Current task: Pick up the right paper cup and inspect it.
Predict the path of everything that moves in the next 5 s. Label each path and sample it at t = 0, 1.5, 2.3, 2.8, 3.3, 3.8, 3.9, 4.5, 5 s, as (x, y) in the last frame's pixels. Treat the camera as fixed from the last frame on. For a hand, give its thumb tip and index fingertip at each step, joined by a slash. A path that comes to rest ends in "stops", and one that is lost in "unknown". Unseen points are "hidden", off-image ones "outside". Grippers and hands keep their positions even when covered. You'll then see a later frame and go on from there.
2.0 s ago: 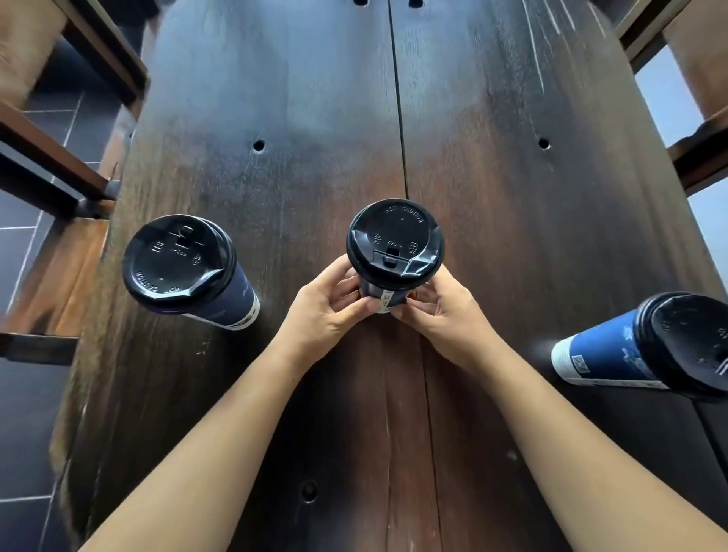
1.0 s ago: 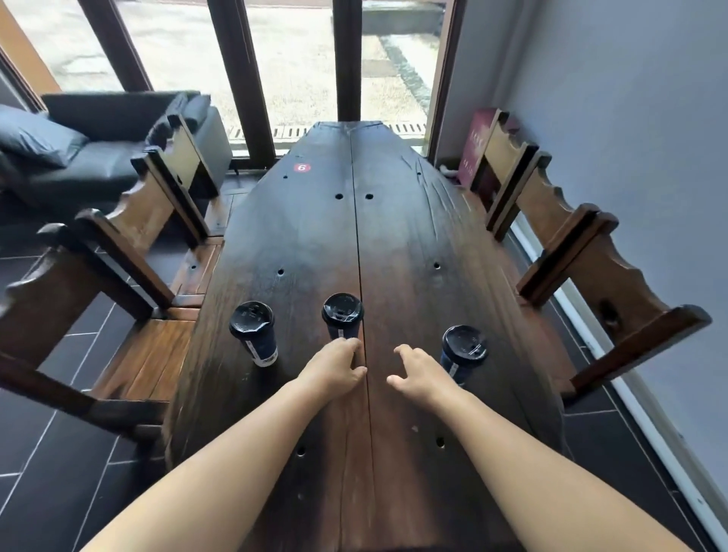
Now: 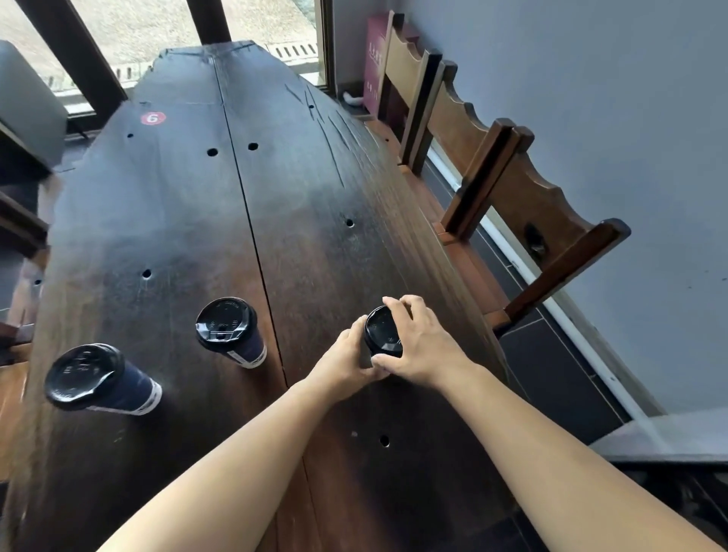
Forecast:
blue paper cup with black lid: (384, 332) outside (200, 448) (201, 463) (200, 466) (199, 461) (199, 473) outside outside
left hand: (391, 373)/(373, 318) outside (202, 493)/(184, 432) (209, 481)/(191, 423) (207, 485)/(199, 456) (207, 492)/(199, 447) (202, 506)/(197, 455) outside outside
right hand: (374, 358)/(388, 298) outside (164, 424)/(169, 419) (116, 448)/(169, 428) (145, 434)/(173, 428) (143, 434)/(169, 430) (136, 434)/(167, 429) outside outside

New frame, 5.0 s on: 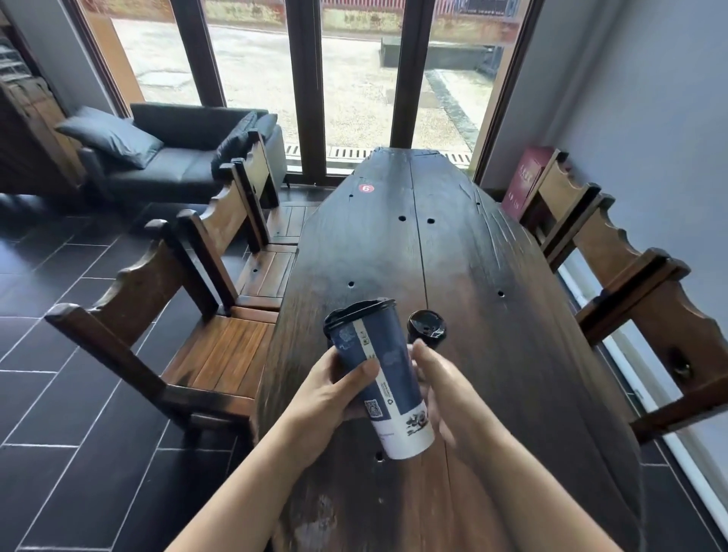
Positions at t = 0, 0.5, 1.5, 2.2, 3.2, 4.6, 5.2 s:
blue paper cup with black lid: (382, 378) (386, 368) (388, 396) (402, 393) (402, 389) (408, 380) (404, 379)
left hand: (378, 367)/(378, 350) (385, 396)/(372, 381) (336, 384)/(354, 383) (331, 383)/(346, 360) (339, 406)/(343, 354) (344, 400)/(348, 346) (339, 357)/(364, 356)
right hand: (408, 337)/(383, 350) (446, 389)/(441, 373) (441, 379)/(426, 338) (441, 377)/(442, 362) (469, 356)/(446, 358) (474, 342)/(455, 341) (467, 360)/(453, 346)

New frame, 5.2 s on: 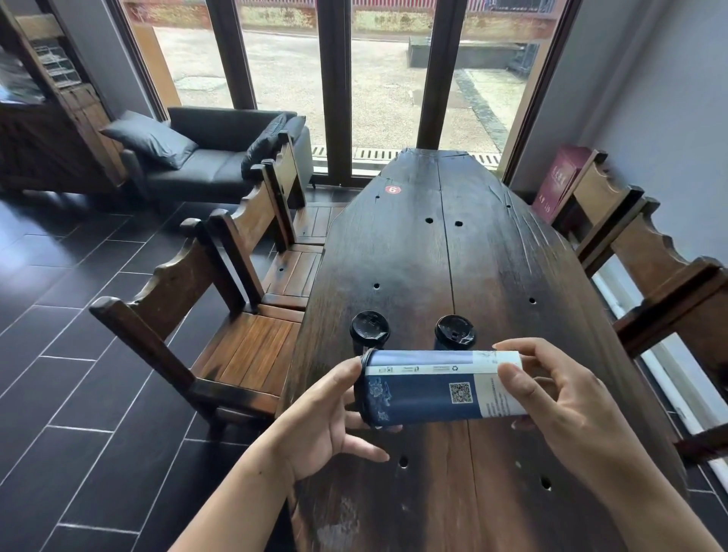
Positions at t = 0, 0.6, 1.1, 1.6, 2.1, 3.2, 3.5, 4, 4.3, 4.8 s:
blue paper cup with black lid: (440, 387) (434, 388) (354, 397) (321, 376) (389, 394) (547, 366) (549, 351) (551, 346) (552, 346) (547, 350)
left hand: (374, 361)/(396, 361) (366, 367)/(387, 368) (317, 344)/(343, 337) (306, 341)/(319, 311) (392, 397)/(390, 361) (549, 377)/(533, 363) (545, 368)/(533, 345) (538, 371)/(532, 344) (542, 372)/(527, 342) (532, 386)/(513, 359)
right hand: (511, 372)/(494, 356) (494, 392)/(482, 367) (372, 398)/(374, 376) (326, 387)/(344, 362) (397, 405)/(401, 382) (546, 382)/(539, 366) (549, 372)/(544, 354) (545, 373)/(548, 349) (538, 378)/(544, 352) (546, 400)/(550, 387)

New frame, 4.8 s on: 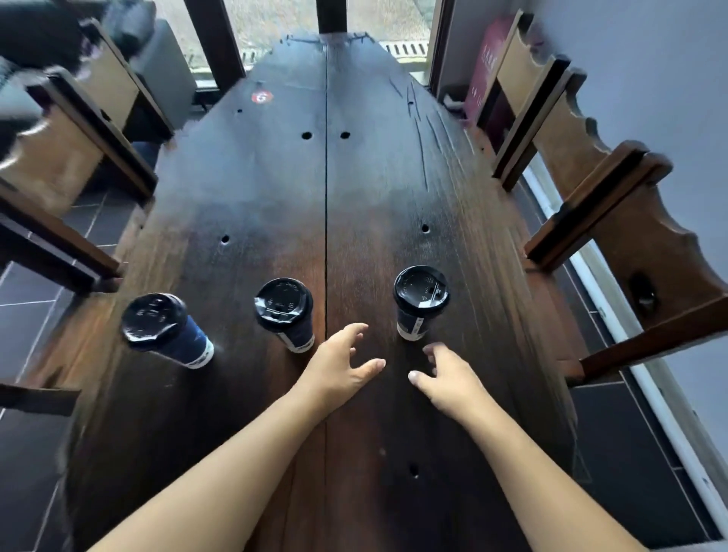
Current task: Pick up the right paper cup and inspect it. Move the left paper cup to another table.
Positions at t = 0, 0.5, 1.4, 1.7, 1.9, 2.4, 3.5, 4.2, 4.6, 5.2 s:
blue paper cup with black lid: (168, 330) (168, 330) (168, 330) (168, 330) (168, 330) (174, 330) (20, 300) outside outside hidden
left hand: (383, 364)/(368, 326) (318, 399)/(308, 359) (182, 435)/(181, 387) (121, 429)/(131, 387) (114, 408)/(121, 373) (161, 367)/(165, 320) (3, 326)/(20, 262) outside outside unknown
right hand: (410, 374)/(424, 349) (384, 392)/(398, 364) (249, 430)/(270, 394) (197, 422)/(224, 392) (173, 410)/(208, 372) (163, 362)/(183, 313) outside/(20, 261) outside outside unknown

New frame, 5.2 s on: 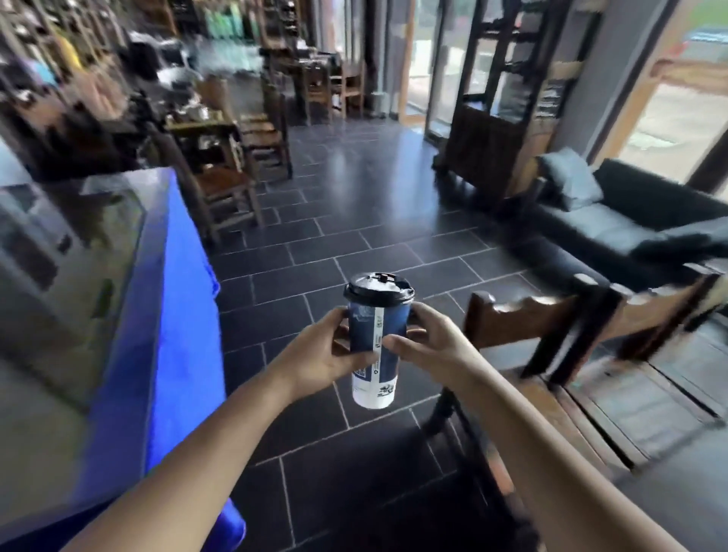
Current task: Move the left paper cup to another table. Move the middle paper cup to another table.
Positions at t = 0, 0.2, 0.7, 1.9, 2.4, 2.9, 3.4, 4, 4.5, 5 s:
blue paper cup with black lid: (378, 339) (276, 302) (115, 279) outside outside outside outside outside hidden hidden
left hand: (380, 357)/(367, 316) (278, 316)/(269, 288) (123, 288)/(103, 273) outside outside outside outside (22, 419)/outside outside outside
right hand: (383, 337)/(387, 314) (279, 300)/(287, 285) (114, 274)/(115, 264) outside outside outside outside (38, 390)/(7, 398) outside outside

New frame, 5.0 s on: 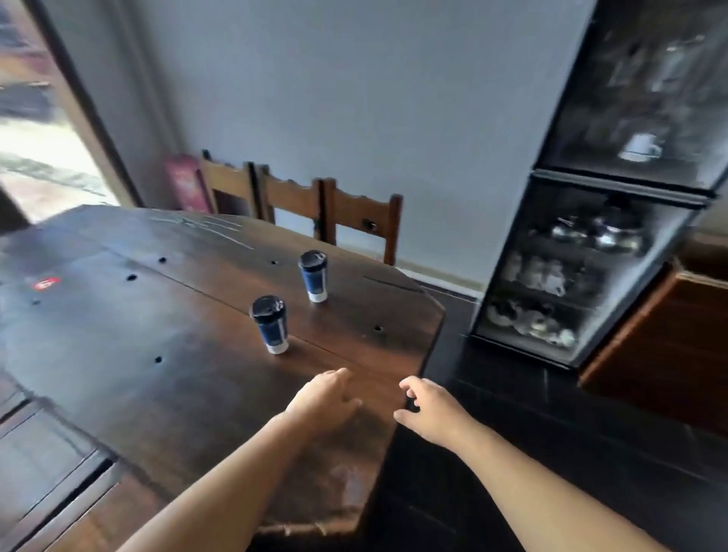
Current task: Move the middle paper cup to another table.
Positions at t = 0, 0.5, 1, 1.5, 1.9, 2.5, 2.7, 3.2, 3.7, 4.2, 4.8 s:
blue paper cup with black lid: (271, 324) (271, 324) (271, 324) (272, 323) (270, 320) (289, 303) (318, 316) (277, 513) hidden hidden hidden
left hand: (359, 404)/(347, 383) (344, 359)/(320, 350) (297, 348)/(279, 348) (282, 344)/(264, 331) (276, 338)/(263, 331) (296, 307)/(272, 303) (324, 322)/(301, 317) (303, 518)/(246, 538) unknown
right hand: (396, 414)/(402, 389) (379, 348)/(371, 335) (335, 329)/(326, 316) (288, 331)/(273, 317) (282, 327)/(271, 317) (298, 295)/(281, 296) (334, 306)/(308, 305) (306, 498)/(248, 498) unknown

